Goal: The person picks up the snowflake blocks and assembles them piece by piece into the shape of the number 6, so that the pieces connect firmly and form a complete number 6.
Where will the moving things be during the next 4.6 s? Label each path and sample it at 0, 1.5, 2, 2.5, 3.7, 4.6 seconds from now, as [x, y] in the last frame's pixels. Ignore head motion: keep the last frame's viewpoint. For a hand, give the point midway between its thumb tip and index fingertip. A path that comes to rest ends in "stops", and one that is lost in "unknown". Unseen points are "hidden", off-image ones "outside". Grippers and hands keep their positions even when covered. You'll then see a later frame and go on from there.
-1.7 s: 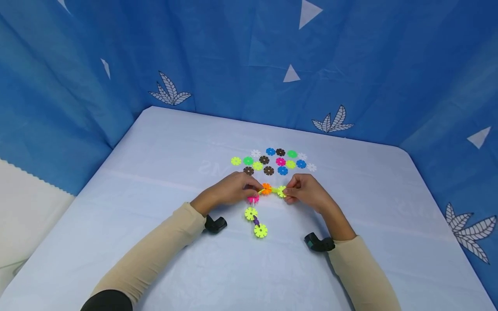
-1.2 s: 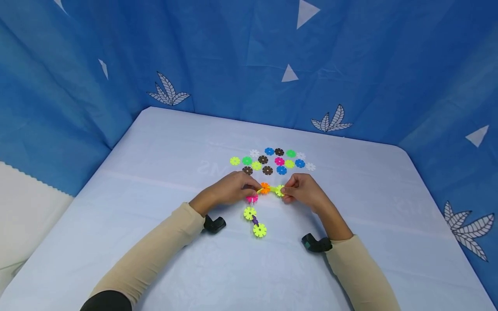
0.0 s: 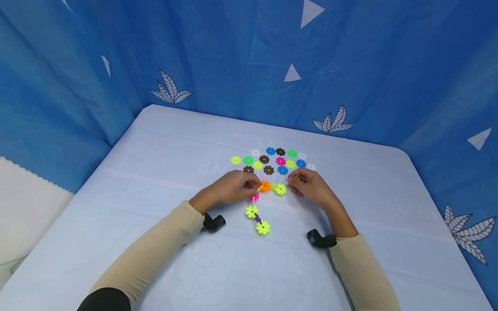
neon yellow snowflake block: [280, 189] [275, 182] [272, 180] stops
blue snowflake block: [282, 170] [286, 183] [281, 184] [278, 183] stops
right hand: [289, 180] [288, 184] [283, 186] stops

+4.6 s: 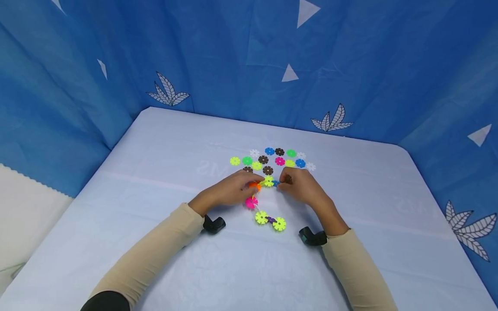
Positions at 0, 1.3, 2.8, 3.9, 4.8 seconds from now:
white snowflake block: [310, 166] [291, 183] [281, 185] stops
right hand: [279, 188] [294, 183] [284, 184] [283, 182] [302, 168]

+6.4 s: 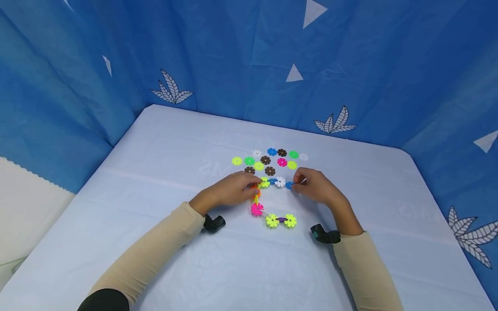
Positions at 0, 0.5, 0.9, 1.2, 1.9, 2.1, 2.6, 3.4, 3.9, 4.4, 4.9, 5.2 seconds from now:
multicolored snowflake block chain: [258, 210] [260, 214] [263, 220] [265, 221] [265, 225] [265, 225] [266, 225] stops
neon yellow snowflake block: [265, 182] [263, 185] [261, 189] [259, 191] [255, 194] stops
blue snowflake block: [272, 181] [270, 182] [267, 185] [265, 186] [261, 188] stops
white snowflake block: [280, 181] [278, 182] [274, 184] [272, 184] [268, 185] stops
blue snowflake block: [289, 185] [286, 186] [283, 186] [280, 186] [276, 187] stops
neon yellow snowflake block: [292, 165] [292, 165] [292, 165] [292, 165] [292, 165] [292, 165] [292, 165] [292, 165] [294, 171] [298, 186] [290, 187] [285, 188]
right hand: [294, 188] [291, 189] [287, 190] [284, 190] [278, 191] [278, 191] [277, 190] [296, 175] [295, 172] [299, 188] [294, 187] [288, 187]

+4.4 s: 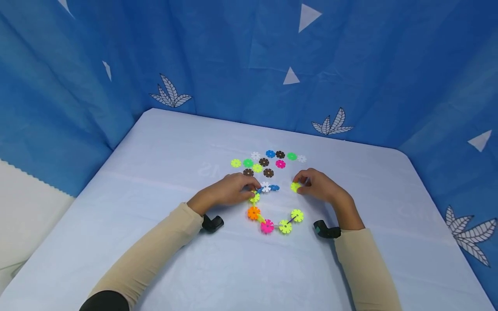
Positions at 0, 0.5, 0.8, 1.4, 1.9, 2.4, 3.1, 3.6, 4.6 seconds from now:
neon yellow snowflake block: [296, 187] [288, 188] [283, 189] [281, 189] [280, 188] [279, 188] [278, 188] [279, 187] hidden
right hand: [296, 189] [291, 188] [286, 188] [283, 189] [283, 188] [282, 188] [281, 188] [280, 181] [276, 178]

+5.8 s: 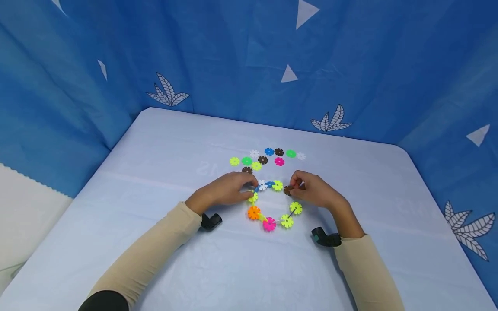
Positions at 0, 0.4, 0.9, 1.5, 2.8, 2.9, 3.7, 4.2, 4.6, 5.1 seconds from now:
multicolored snowflake block chain: [269, 224] [270, 224] [272, 226] [277, 229] [279, 229] [279, 229] [279, 228] [281, 229] [284, 226] [287, 225]
neon yellow snowflake block: [253, 197] [253, 198] [250, 200] [250, 208] [250, 208] [250, 208] [250, 208] [251, 211] [253, 212] [255, 215]
blue snowflake block: [256, 189] [256, 191] [254, 192] [252, 200] [253, 200] [253, 200] [253, 201] [253, 203] stops
white snowflake block: [262, 185] [262, 186] [260, 188] [256, 193] [256, 193] [256, 194] [256, 194] [255, 195] stops
blue snowflake block: [270, 184] [270, 184] [267, 185] [262, 189] [263, 188] [263, 188] [263, 189] [261, 190] stops
neon yellow snowflake block: [278, 186] [277, 185] [274, 185] [269, 186] [269, 187] [269, 187] [269, 186] [268, 188] [266, 187] [264, 188]
brown snowflake block: [288, 190] [284, 189] [281, 188] [276, 188] [278, 189] [278, 189] [278, 189] [277, 189] stops
right hand: [292, 192] [286, 192] [282, 191] [277, 194] [284, 191] [284, 192] [292, 194] [295, 189] [303, 169] [303, 159]

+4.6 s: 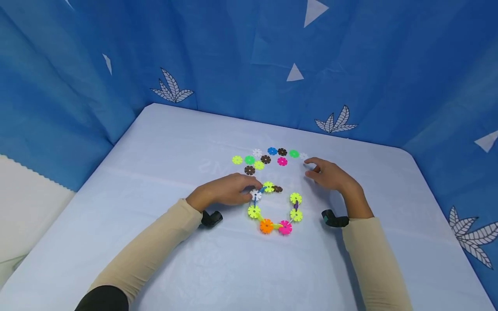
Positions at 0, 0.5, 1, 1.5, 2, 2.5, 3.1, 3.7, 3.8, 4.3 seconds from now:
neon yellow snowflake block: [254, 212] [256, 214] [257, 216] [257, 216] [256, 220] [255, 223] stops
blue snowflake block: [255, 203] [256, 206] [256, 207] [256, 207] [254, 210] [252, 214] stops
white snowflake block: [256, 195] [255, 198] [255, 198] [255, 198] [252, 202] [250, 205] stops
blue snowflake block: [262, 190] [260, 192] [260, 192] [261, 192] [256, 194] [254, 198] stops
neon yellow snowflake block: [268, 187] [266, 188] [266, 188] [267, 188] [262, 190] [258, 192] stops
brown snowflake block: [278, 188] [276, 188] [275, 189] [276, 188] [271, 188] [267, 190] stops
white snowflake block: [303, 156] [304, 160] [301, 178] [285, 186] [280, 187] [276, 188] stops
right hand: [306, 170] [306, 160] [304, 177] [287, 184] [282, 184] [277, 186] [275, 189] [282, 180] [283, 181] [279, 185]

